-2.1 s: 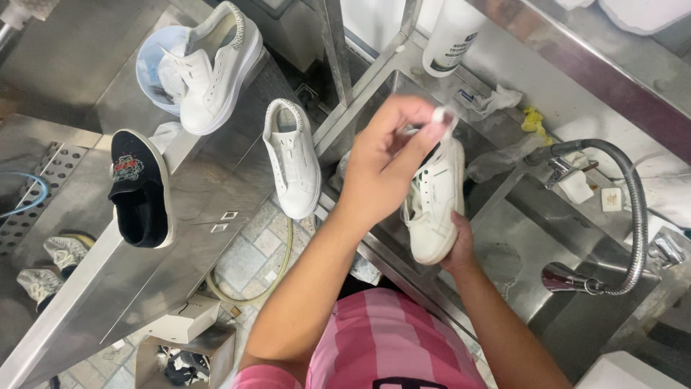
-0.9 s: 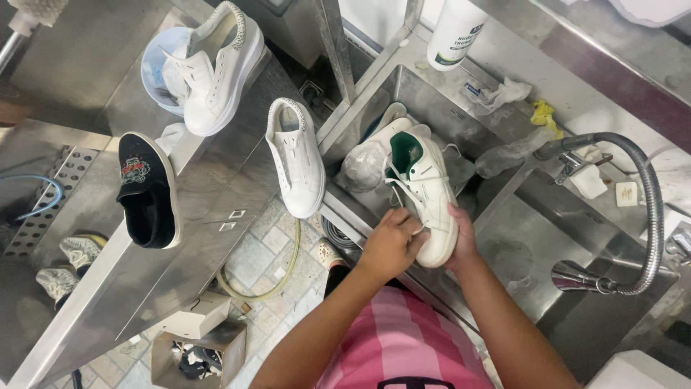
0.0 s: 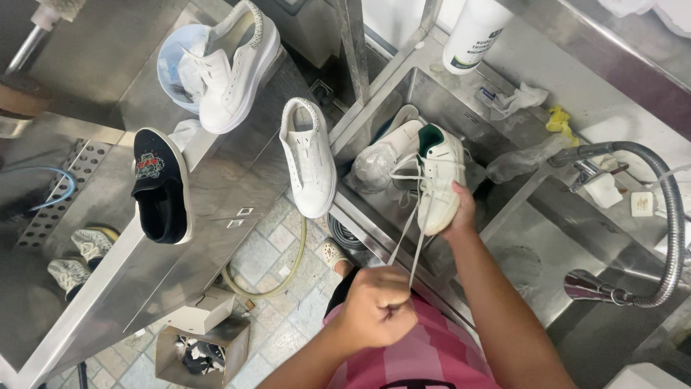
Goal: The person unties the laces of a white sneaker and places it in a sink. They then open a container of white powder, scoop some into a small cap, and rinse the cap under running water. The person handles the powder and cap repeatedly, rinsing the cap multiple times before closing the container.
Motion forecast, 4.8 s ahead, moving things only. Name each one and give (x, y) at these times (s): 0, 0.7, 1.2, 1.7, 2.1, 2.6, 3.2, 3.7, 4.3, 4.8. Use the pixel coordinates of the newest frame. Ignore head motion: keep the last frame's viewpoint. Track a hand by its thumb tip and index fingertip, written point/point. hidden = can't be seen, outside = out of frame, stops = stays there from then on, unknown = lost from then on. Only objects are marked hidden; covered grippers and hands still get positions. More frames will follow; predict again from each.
white sneaker with green lining: (441, 179) (442, 185) (441, 188) (475, 180) (469, 179) (451, 192) (480, 185) (470, 184) (451, 191) (453, 196)
white shoelace: (416, 221) (419, 188) (423, 185) (435, 204) (410, 215) (434, 196) (417, 200) (419, 191) (424, 197) (423, 200)
left hand: (408, 307)/(382, 309) (402, 208)/(403, 205) (439, 211)/(432, 205) (420, 255)/(407, 253) (314, 265)/(307, 255) (442, 215)/(441, 204) (361, 194)/(359, 196) (462, 219)/(452, 215) (426, 176)/(414, 165) (416, 180)/(429, 168)
right hand: (456, 181)/(437, 172) (471, 197)/(439, 180) (469, 204)/(442, 193) (504, 192)/(474, 173) (498, 195)/(472, 174) (480, 208)/(454, 190) (509, 200)/(481, 176) (486, 206)/(463, 192) (472, 210)/(450, 196) (476, 214)/(450, 202)

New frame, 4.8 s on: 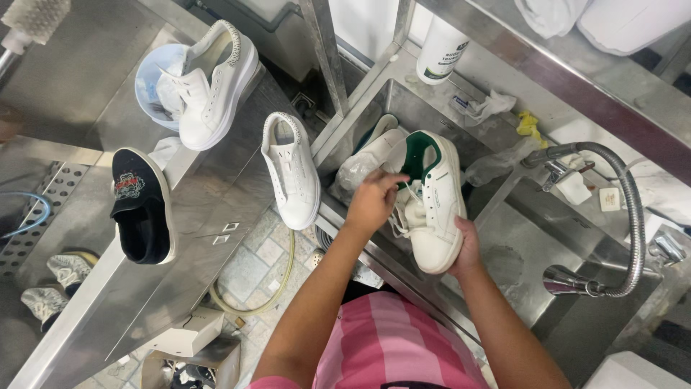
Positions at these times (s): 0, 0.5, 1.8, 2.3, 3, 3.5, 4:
white sneaker with green lining: (434, 201) (433, 193) (451, 193) (456, 189) (455, 189) (448, 200) (423, 200)
white shoelace: (404, 207) (395, 196) (405, 203) (398, 188) (415, 200) (407, 193) (378, 133)
left hand: (395, 188)/(407, 175) (432, 228)/(428, 225) (416, 219)/(415, 207) (366, 180)/(358, 187) (430, 217)/(422, 212) (412, 171)/(401, 173) (433, 213)/(422, 190)
right hand: (457, 217)/(432, 207) (450, 209)/(433, 200) (475, 204)/(454, 195) (469, 199)/(458, 189) (472, 205)/(461, 188) (460, 210)/(461, 203) (431, 246)/(444, 220)

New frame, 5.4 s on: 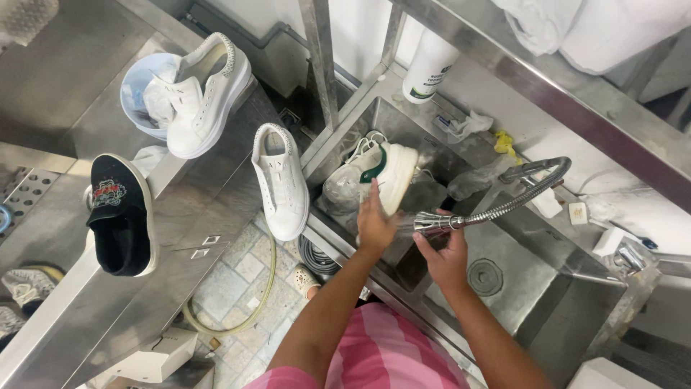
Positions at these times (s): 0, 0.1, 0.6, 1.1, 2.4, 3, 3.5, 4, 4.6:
white sneaker with green lining: (389, 182) (392, 177) (375, 189) stops
flexible chrome faucet sprayer: (434, 223) (432, 220) (423, 241) (423, 241) (423, 241) (468, 226) (612, 312) (601, 293) (606, 292)
left hand: (398, 217)/(369, 180) (399, 210)/(370, 175) (388, 208)/(386, 201) (437, 255)/(440, 236) (456, 274)/(453, 275) (442, 248)/(436, 243) (544, 309)/(544, 275) (558, 293)/(561, 255) (491, 224)/(516, 190)
right hand: (416, 235)/(435, 211) (417, 233)/(436, 209) (398, 236)/(401, 229) (392, 223)/(391, 219) (377, 227)/(376, 223) (467, 275)/(472, 273) (511, 381)/(539, 378) outside/(524, 377) outside/(524, 377)

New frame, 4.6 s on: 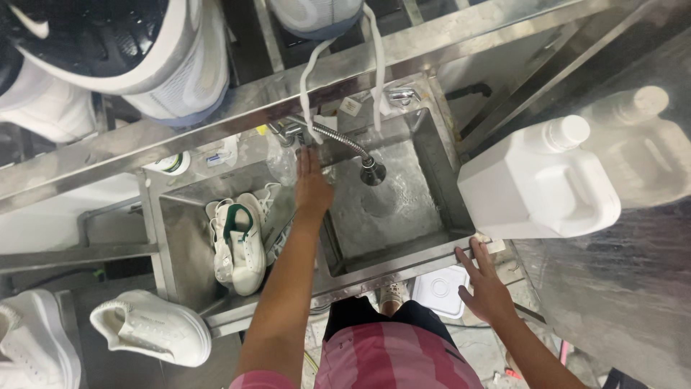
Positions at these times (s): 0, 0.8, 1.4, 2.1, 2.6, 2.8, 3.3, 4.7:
white square powder container: (439, 292) (439, 292) (439, 292) (424, 296) (428, 311) (429, 313) (430, 306) (320, 318)
white square lid: (439, 290) (439, 290) (439, 290) (425, 294) (430, 308) (431, 310) (433, 303) (306, 332)
left hand: (327, 182)/(310, 147) (328, 182)/(317, 142) (398, 296)/(402, 289) (395, 281)/(396, 295) (409, 277)/(415, 280) (415, 274)/(416, 274) (415, 280)/(406, 285) (246, 333)/(253, 332)
right hand: (462, 289)/(455, 247) (457, 288)/(461, 252) (450, 331)/(456, 325) (456, 301)/(443, 303) (463, 294)/(454, 295) (459, 287)/(456, 288) (457, 295)/(459, 303) (337, 307)/(334, 302)

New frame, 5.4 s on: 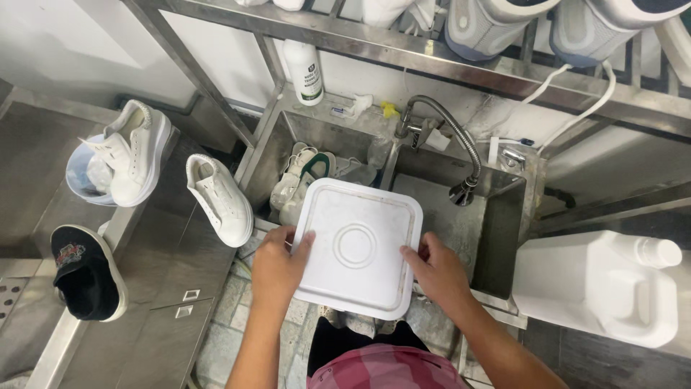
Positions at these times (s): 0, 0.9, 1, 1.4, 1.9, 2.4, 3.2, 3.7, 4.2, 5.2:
white square powder container: (354, 253) (351, 237) stops
white square lid: (354, 246) (334, 151) (340, 145) (367, 145) (378, 161) (382, 169) (391, 162) (383, 158) stops
clear plastic bag of powder: hidden (334, 243) (334, 243) (361, 243) (370, 245) (365, 238) (359, 236) (351, 235) (351, 247) (358, 241)
left hand: (310, 235)/(295, 231) (283, 164)/(283, 142) (284, 168)/(278, 139) (349, 246)/(352, 239) (349, 250)/(347, 236) (349, 245)/(350, 227) (351, 245)/(348, 215) (350, 231)/(336, 201) (348, 251)/(335, 223) (370, 319)/(368, 284)
right hand: (404, 250)/(420, 255) (406, 160)/(403, 148) (411, 156)/(407, 148) (401, 167)/(406, 157) (413, 179)/(415, 177) (413, 195)/(416, 197) (402, 202)/(404, 204) (395, 208)/(397, 197) (348, 227)/(354, 221) (379, 234)/(364, 218)

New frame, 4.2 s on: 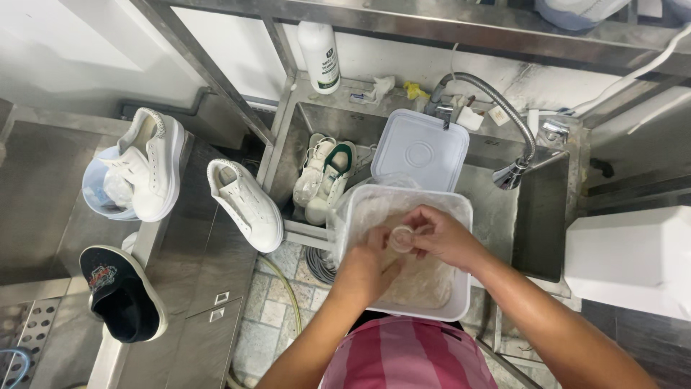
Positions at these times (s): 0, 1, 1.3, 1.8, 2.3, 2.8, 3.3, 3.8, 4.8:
small translucent cap: (403, 239) hidden hidden hidden hidden hidden hidden (431, 242) (513, 236)
clear plastic bag of powder: (405, 257) (409, 248) (410, 248) (412, 244) (409, 244) (404, 246) (400, 246) (412, 252) (403, 252)
left hand: (404, 262)/(386, 231) (435, 335)/(428, 297) (433, 312)/(436, 304) (430, 311)/(435, 303) (428, 307)/(431, 299) (421, 310)/(425, 299) (426, 317)/(423, 298) (424, 282)/(417, 278) (481, 219)/(500, 218)
right hand: (401, 236)/(403, 227) (432, 240)/(414, 223) (428, 234)/(417, 217) (440, 252)/(429, 239) (441, 278)/(436, 272) (434, 289)/(431, 281) (428, 299)/(433, 291) (443, 246)/(427, 224) (539, 244)/(534, 231)

